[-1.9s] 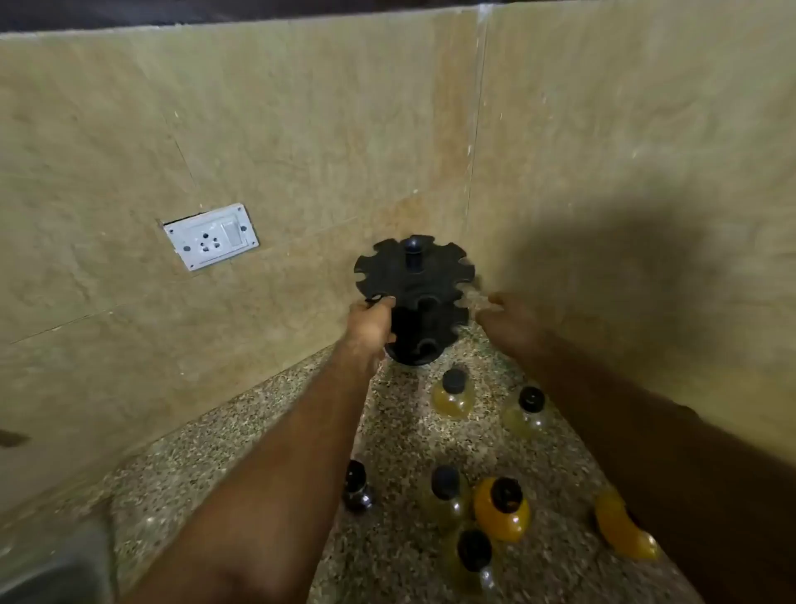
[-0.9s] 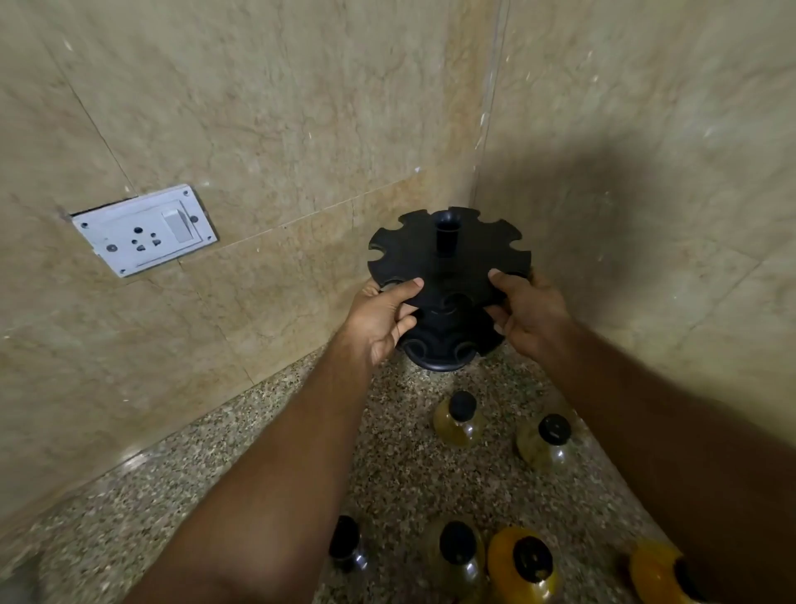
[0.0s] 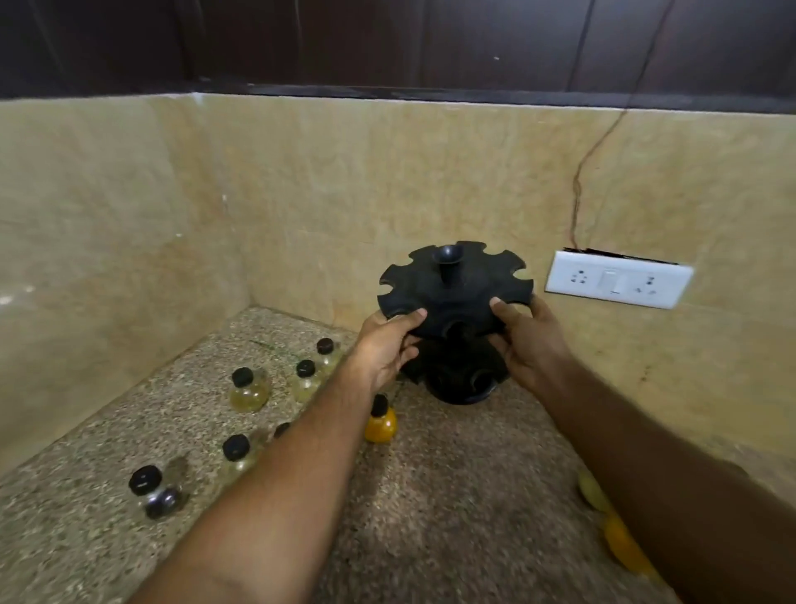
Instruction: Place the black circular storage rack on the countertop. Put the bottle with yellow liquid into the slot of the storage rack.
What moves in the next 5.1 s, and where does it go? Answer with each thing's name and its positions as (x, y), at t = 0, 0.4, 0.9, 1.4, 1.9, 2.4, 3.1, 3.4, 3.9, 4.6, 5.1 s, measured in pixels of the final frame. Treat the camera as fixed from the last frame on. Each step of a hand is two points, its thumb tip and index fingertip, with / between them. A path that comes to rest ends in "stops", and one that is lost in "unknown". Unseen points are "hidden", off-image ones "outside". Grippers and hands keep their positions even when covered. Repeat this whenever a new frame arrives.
black circular storage rack: (456, 311) (521, 409) (507, 435) (501, 436) (501, 436) (501, 436) (499, 438) (504, 437) (487, 434) stops
round bottle with orange-yellow liquid: (626, 544) (626, 544) (626, 544) (626, 544) (626, 544) (639, 552) (562, 544) (568, 541) (524, 535) stops
round bottle with orange-yellow liquid: hidden outside outside outside outside outside outside outside outside outside (723, 588)
left hand: (426, 314)/(422, 306) (493, 407)/(487, 395) (475, 434)/(472, 425) (582, 596)/(570, 568) outside/(605, 557) (622, 578)/(588, 543) (519, 525)/(532, 561) (528, 524)/(543, 564) outside outside (613, 511)/(605, 506)
right hand: (491, 300)/(501, 289) (568, 420)/(580, 402) (551, 461)/(562, 453) (642, 561)/(646, 560) (671, 564)/(698, 527) (645, 560)/(650, 524) (555, 539)/(554, 497) (548, 530)/(554, 493) outside/(670, 597) outside (704, 582)/(723, 562)

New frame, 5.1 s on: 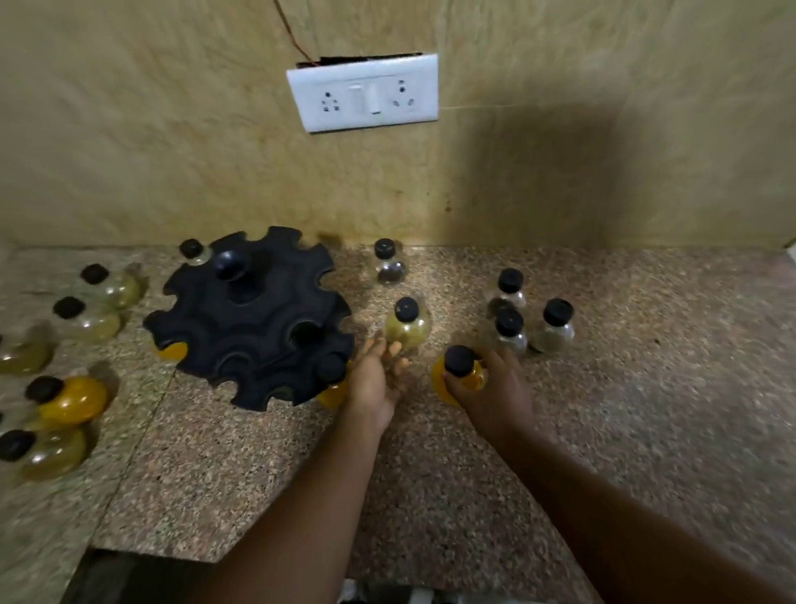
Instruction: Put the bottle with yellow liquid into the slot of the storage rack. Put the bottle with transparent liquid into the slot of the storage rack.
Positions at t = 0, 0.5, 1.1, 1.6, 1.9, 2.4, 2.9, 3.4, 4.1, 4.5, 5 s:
black circular storage rack: (252, 318) (262, 312) (256, 308) (245, 313) (245, 313) (245, 313) (253, 311) (249, 308) (231, 318) stops
round bottle with orange-yellow liquid: (456, 375) (359, 379) (324, 379) (271, 406) stops
round bottle with pale yellow liquid: (405, 324) (405, 324) (405, 324) (405, 324) (405, 322) (409, 318) (355, 355) (327, 367) (287, 399) stops
round bottle with clear liquid: (505, 334) (505, 334) (505, 334) (505, 334) (505, 334) (505, 334) (505, 334) (505, 334) (505, 334) (502, 331) (466, 327)
left hand: (383, 343)/(386, 340) (312, 377)/(337, 383) (293, 384)/(303, 404) (356, 394)/(367, 411) (428, 384)/(383, 342) (434, 388)/(384, 346) (318, 368)/(340, 368) (293, 382)/(314, 386) (432, 384)/(425, 371) (479, 425)/(460, 358) (403, 313)/(401, 321)
right hand: (444, 376)/(467, 352) (351, 391)/(356, 359) (304, 384)/(315, 345) (371, 352)/(391, 324) (397, 331)/(419, 295) (399, 320)/(405, 296) (349, 367)/(344, 330) (311, 375)/(316, 329) (445, 361)/(458, 345) (494, 335)/(519, 304) (459, 328)/(472, 309)

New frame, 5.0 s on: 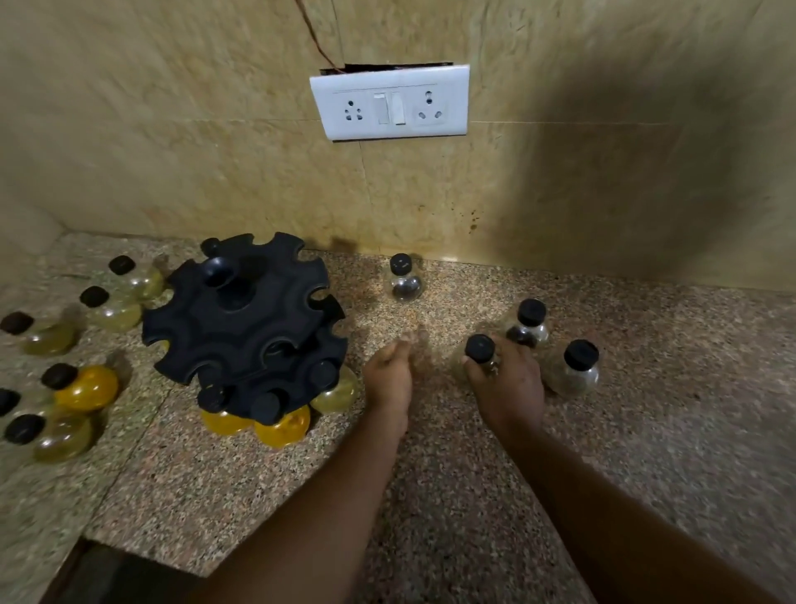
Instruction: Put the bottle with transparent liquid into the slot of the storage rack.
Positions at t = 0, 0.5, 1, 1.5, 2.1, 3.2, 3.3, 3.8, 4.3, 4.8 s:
round bottle with clear liquid: (478, 359) (356, 369) (325, 376) stops
round bottle with clear liquid: (573, 369) (573, 369) (573, 369) (573, 369) (568, 370) (467, 362) (440, 361) (341, 387) (324, 376) (328, 378)
left hand: (410, 339)/(408, 345) (324, 376)/(340, 379) (301, 390)/(306, 414) (343, 405)/(356, 417) (514, 413)/(505, 363) (375, 330)/(389, 341) (355, 338)/(378, 349) (291, 400)/(316, 397) (290, 394)/(306, 403) (351, 406)/(365, 398)
right hand: (467, 362)/(485, 342) (353, 378)/(351, 342) (317, 388)/(324, 349) (343, 381)/(352, 346) (543, 383)/(597, 369) (448, 372)/(459, 345) (425, 371)/(433, 343) (328, 404)/(332, 362) (303, 388)/(319, 332) (363, 373)/(381, 337)

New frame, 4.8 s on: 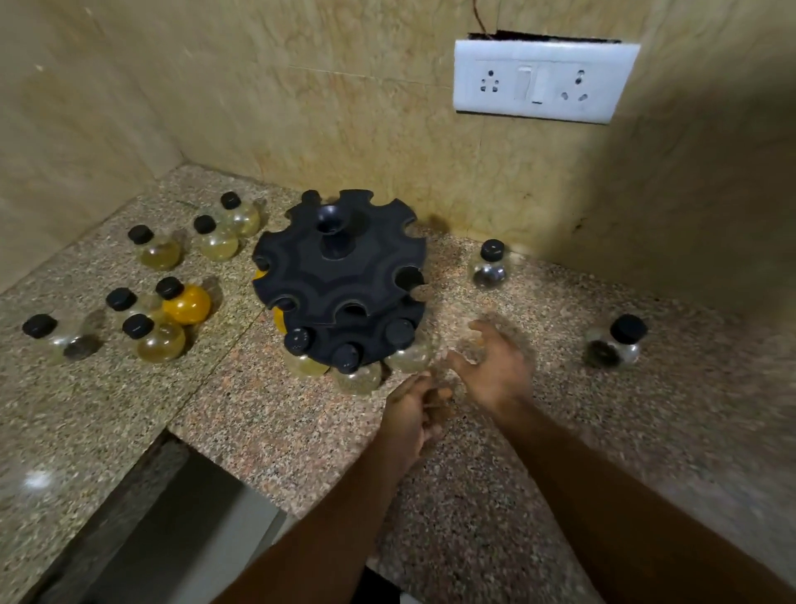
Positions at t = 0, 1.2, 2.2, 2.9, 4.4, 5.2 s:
clear round bottle with dark contents: (614, 342) (599, 347) (394, 353) (331, 309) stops
clear round bottle with dark contents: (489, 264) (489, 264) (489, 264) (489, 264) (518, 323) (388, 361)
left hand: (429, 378)/(443, 375) (577, 365)/(549, 331) (352, 354)/(374, 367) (414, 385)/(427, 397) (526, 311)/(504, 285) (344, 354)/(370, 366)
right hand: (448, 350)/(472, 321) (588, 344)/(620, 324) (384, 360)/(393, 325) (418, 355)/(438, 323) (511, 323)/(525, 304) (373, 371)/(384, 332)

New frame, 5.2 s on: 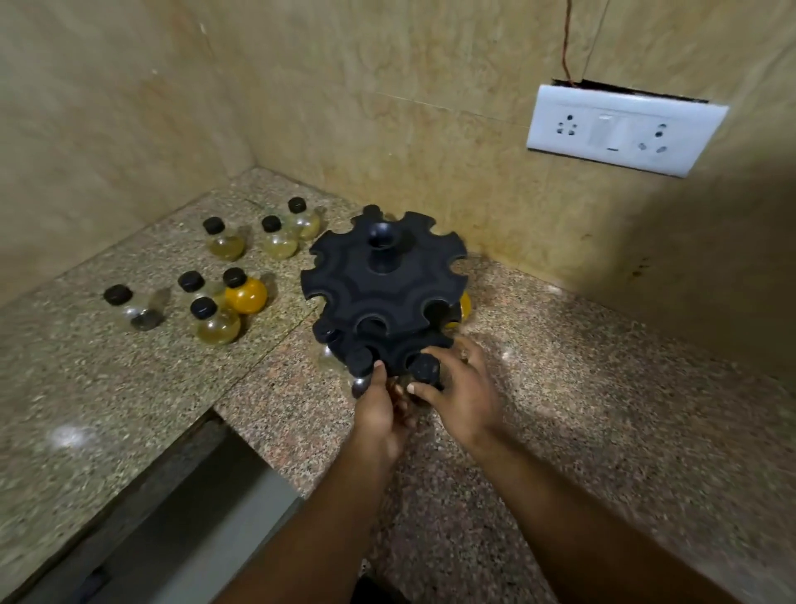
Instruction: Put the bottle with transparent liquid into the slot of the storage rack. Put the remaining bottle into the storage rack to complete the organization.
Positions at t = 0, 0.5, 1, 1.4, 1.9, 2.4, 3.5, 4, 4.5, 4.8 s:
black circular storage rack: (386, 286) (394, 285) (442, 283) (446, 286) (446, 286) (446, 286) (446, 286) (444, 288) (449, 281) (451, 284)
clear round bottle with dark contents: (423, 377) (426, 364) (389, 355) stops
round bottle with orange-yellow liquid: hidden (323, 278) (323, 278) (323, 278) (323, 278) (321, 275) (323, 391) (438, 387) (427, 373) (408, 367)
left hand: (384, 364)/(409, 379) (391, 361)/(400, 384) (376, 347)/(382, 363) (340, 364)/(347, 369) (302, 308)/(290, 293) (318, 274)/(317, 244) (316, 355)/(312, 355) (405, 361)/(408, 375) (399, 352)/(399, 368) (376, 357)/(383, 363)
right hand: (412, 385)/(426, 348) (407, 371)/(430, 336) (409, 382)/(440, 346) (363, 401)/(375, 383) (284, 365)/(308, 330) (264, 362)/(305, 325) (313, 389)/(336, 363) (422, 389)/(450, 368) (412, 359)/(442, 343) (384, 361)/(424, 348)

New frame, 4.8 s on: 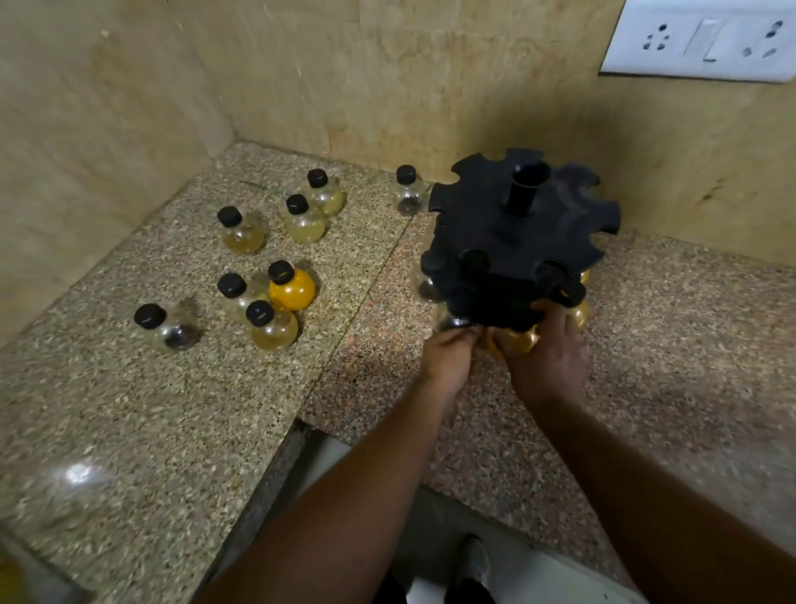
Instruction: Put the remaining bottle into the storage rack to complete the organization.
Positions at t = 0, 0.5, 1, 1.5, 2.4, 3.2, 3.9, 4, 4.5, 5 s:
black circular storage rack: (519, 239) (547, 236) (547, 236) (547, 236) (525, 228) (534, 237) stops
round bottle with dull yellow liquid: (271, 325) (271, 325) (272, 321) (322, 320) (479, 280) (439, 246) stops
round bottle with orange-yellow liquid: (291, 285) (291, 285) (291, 285) (291, 285) (291, 285) (291, 285) (298, 280) (298, 280) (320, 295) (424, 330)
left hand: (476, 329)/(482, 334) (313, 348)/(292, 355) (273, 320)/(250, 298) (325, 321)/(314, 295) (488, 276)/(476, 233) (382, 270)/(378, 263) (301, 285)/(272, 258) (298, 282)/(271, 252) (317, 283)/(303, 261) (430, 325)/(421, 292)
right hand: (494, 332)/(533, 311) (338, 376)/(367, 336) (293, 382)/(331, 334) (345, 328)/(380, 310) (513, 263)/(506, 263) (435, 283)/(415, 293) (304, 354)/(338, 307) (295, 359)/(334, 307) (321, 327)/(348, 300) (446, 290)/(435, 324)

